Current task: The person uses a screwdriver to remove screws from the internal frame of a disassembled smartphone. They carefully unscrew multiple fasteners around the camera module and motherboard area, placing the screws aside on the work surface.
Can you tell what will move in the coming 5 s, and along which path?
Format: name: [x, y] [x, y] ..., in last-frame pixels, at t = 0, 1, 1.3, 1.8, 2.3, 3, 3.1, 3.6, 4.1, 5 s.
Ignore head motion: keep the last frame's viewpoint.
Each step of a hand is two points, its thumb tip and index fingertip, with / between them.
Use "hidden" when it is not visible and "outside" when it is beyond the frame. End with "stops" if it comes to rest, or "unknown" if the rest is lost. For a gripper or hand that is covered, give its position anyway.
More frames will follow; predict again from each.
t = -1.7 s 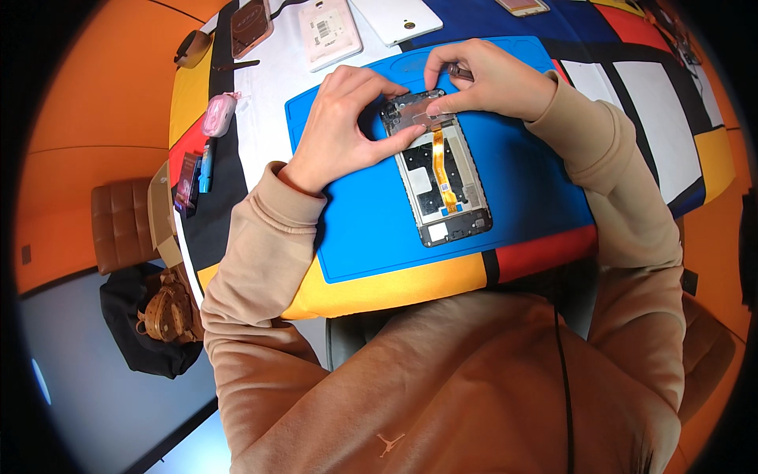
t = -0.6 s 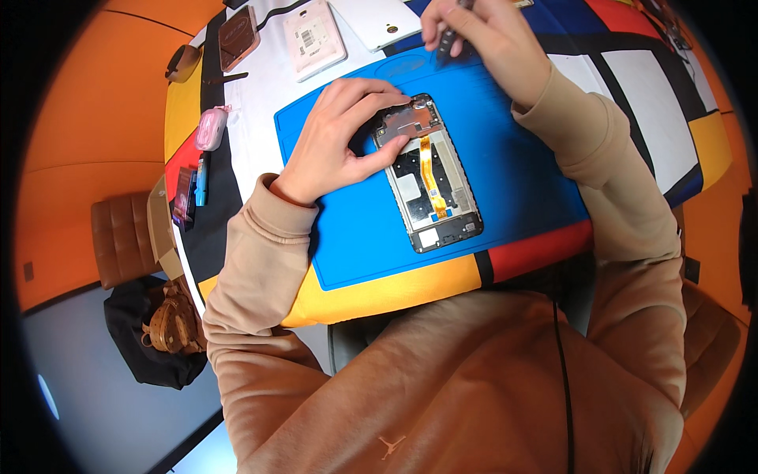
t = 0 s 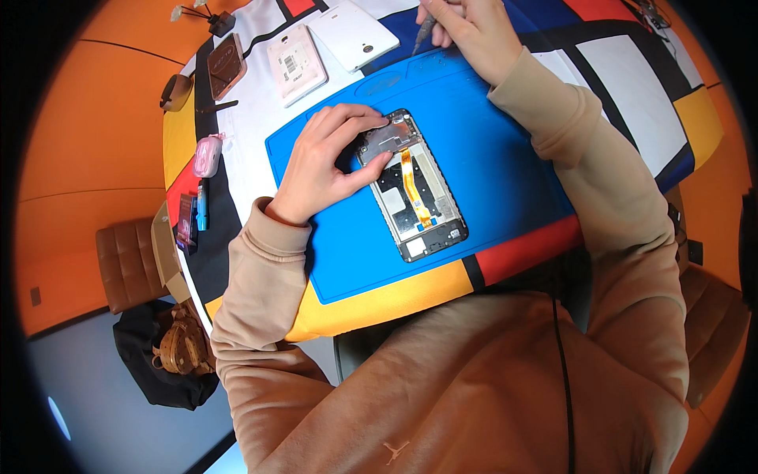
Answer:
silver precision screwdriver: [428, 26] [394, 55] [391, 63] [390, 64] [390, 65] [417, 66] [416, 68] [413, 72] [409, 77] [403, 68]
left hand: [385, 156]/[384, 126] [356, 119]/[349, 108] [361, 122]/[355, 113] [361, 122]/[354, 116] [361, 123]/[355, 119] [386, 160]/[393, 129] stops
right hand: [422, 1]/outside [389, 41]/[380, 33] [391, 46]/[374, 39] [388, 49]/[376, 41] [386, 50]/[374, 44] [403, 46]/[388, 30] [402, 46]/[387, 32] [397, 55]/[383, 40] [398, 63]/[380, 45] [394, 77]/[387, 59]

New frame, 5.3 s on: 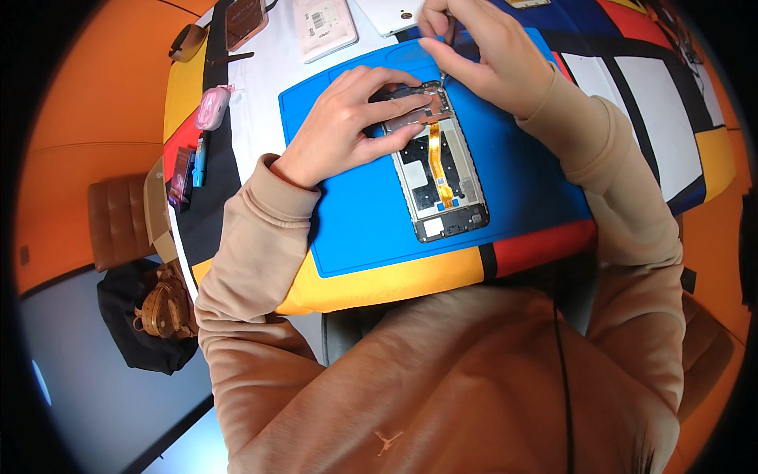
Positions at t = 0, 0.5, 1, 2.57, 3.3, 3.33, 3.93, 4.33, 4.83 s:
silver precision screwdriver: [449, 36] [452, 39] [452, 43] [459, 37] [443, 50] [443, 50] [442, 50] [420, 54] [413, 58]
left hand: [409, 129]/[426, 102] [411, 129]/[428, 99] [413, 128]/[424, 96] [398, 100]/[404, 84] [388, 104]/[400, 96] [387, 104]/[400, 96] [386, 113]/[404, 98] [382, 115]/[402, 97] [380, 115]/[401, 97]
right hand: [435, 45]/[430, 25] [438, 42]/[443, 30] [441, 45]/[441, 27] [433, 44]/[430, 17] [419, 46]/[418, 54] [421, 44]/[422, 55] [414, 51]/[426, 64] [396, 65]/[404, 61] [386, 69]/[389, 59]

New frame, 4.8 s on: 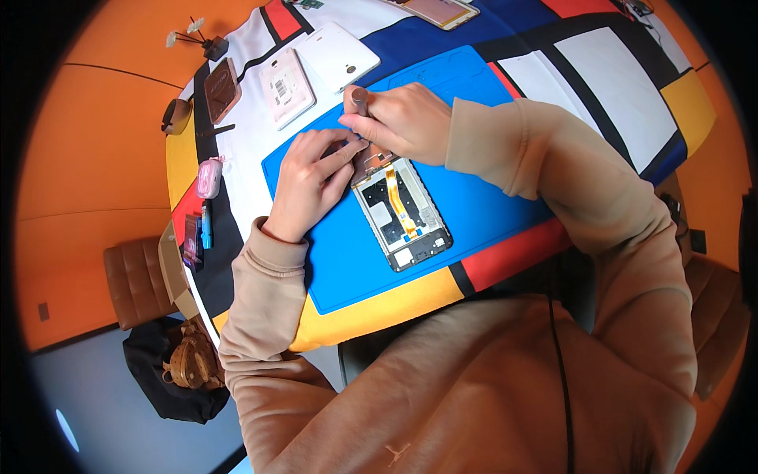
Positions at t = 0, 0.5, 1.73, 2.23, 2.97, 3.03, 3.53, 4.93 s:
silver precision screwdriver: [361, 109] [417, 14] [395, 60] [378, 91] [380, 93] [380, 93] [385, 80] [428, 103]
left hand: [348, 165]/[362, 145] [346, 162]/[363, 146] [357, 154]/[359, 142] [365, 156]/[352, 149] [358, 152]/[354, 148] [358, 152]/[354, 147] [370, 167]/[372, 150] [383, 191]/[399, 167]
right hand: [338, 127]/[344, 114] [401, 9]/[405, 27] [377, 53]/[381, 73] [368, 98]/[355, 109] [369, 101]/[355, 114] [368, 103]/[355, 115] [368, 92]/[365, 101] [418, 108]/[417, 118]

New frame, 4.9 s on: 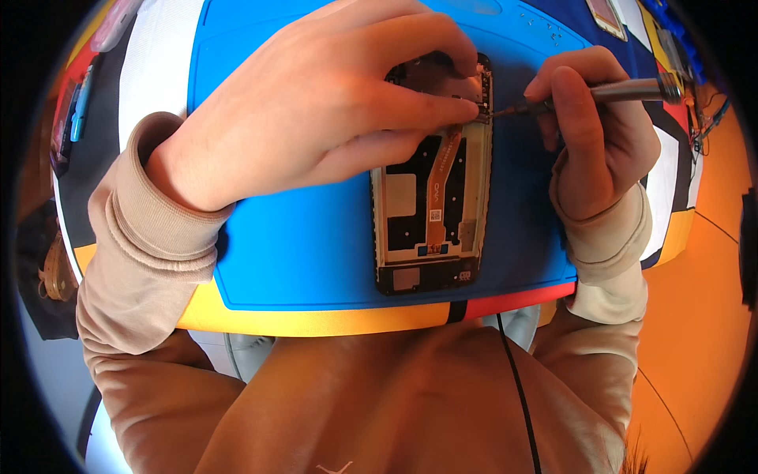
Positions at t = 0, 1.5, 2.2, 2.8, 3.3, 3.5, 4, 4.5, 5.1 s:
silver precision screwdriver: [586, 97] [560, 67] [560, 68] [561, 68] [567, 81] [576, 86] [605, 129] [583, 132] [557, 110]
left hand: [411, 142]/[461, 123] [407, 143]/[448, 121] [410, 145]/[455, 124] [417, 146]/[456, 125] [420, 154]/[461, 133] [419, 150]/[458, 131] [397, 130]/[457, 122] [371, 107]/[441, 88] [423, 145]/[439, 109]
right hand: [571, 90]/[543, 87] [568, 38]/[534, 66] [552, 35]/[535, 70] [547, 35]/[535, 75] [580, 46]/[547, 63] [587, 56]/[546, 64] [614, 115]/[592, 98] [556, 147]/[573, 113] [545, 122]/[552, 90]

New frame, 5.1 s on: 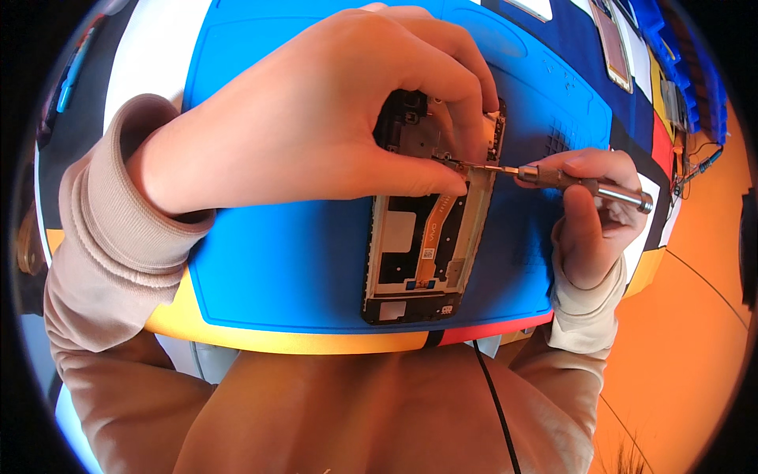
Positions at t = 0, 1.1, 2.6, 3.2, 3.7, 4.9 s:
silver precision screwdriver: [568, 182] [561, 205] [561, 212] [602, 215] [598, 209] [598, 146]
left hand: [434, 204]/[457, 168] [424, 174]/[437, 165] [436, 176]/[441, 163] [424, 183]/[474, 171] [424, 177]/[467, 172] [417, 175]/[467, 172]
right hand: [553, 190]/[569, 163] [521, 219]/[547, 181] [522, 220]/[544, 192] [608, 210]/[596, 186] [601, 202]/[589, 182] [542, 150]/[544, 133]

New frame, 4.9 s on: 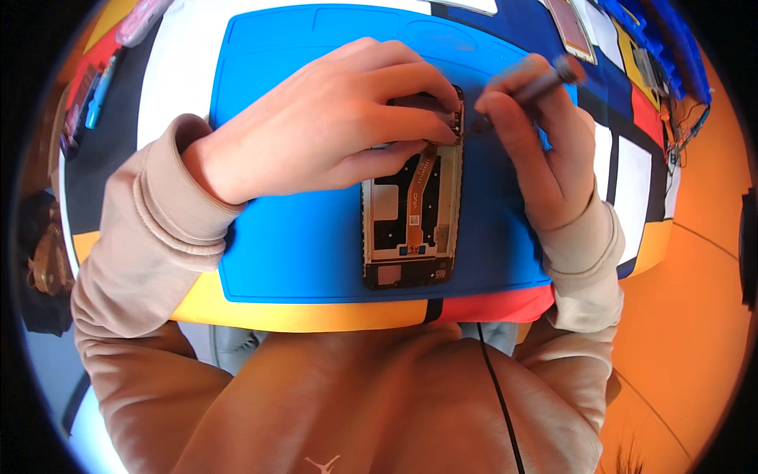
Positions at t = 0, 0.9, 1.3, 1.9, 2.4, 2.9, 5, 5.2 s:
silver precision screwdriver: [533, 91] [518, 83] [510, 82] [498, 84] [537, 103] [523, 92] [516, 104] [547, 113]
left hand: [395, 146]/[435, 138] [390, 136]/[432, 132] [384, 134]/[427, 131] [384, 134]/[426, 129] [388, 135]/[427, 130] [391, 136]/[430, 130] [391, 135]/[426, 126] [387, 136]/[421, 123]
right hand: [486, 105]/[485, 91] [494, 86]/[486, 85] [489, 87]/[475, 85] [476, 84]/[470, 75] [504, 86]/[549, 71] [496, 88]/[525, 81] [487, 98]/[512, 108] [487, 107]/[505, 119]

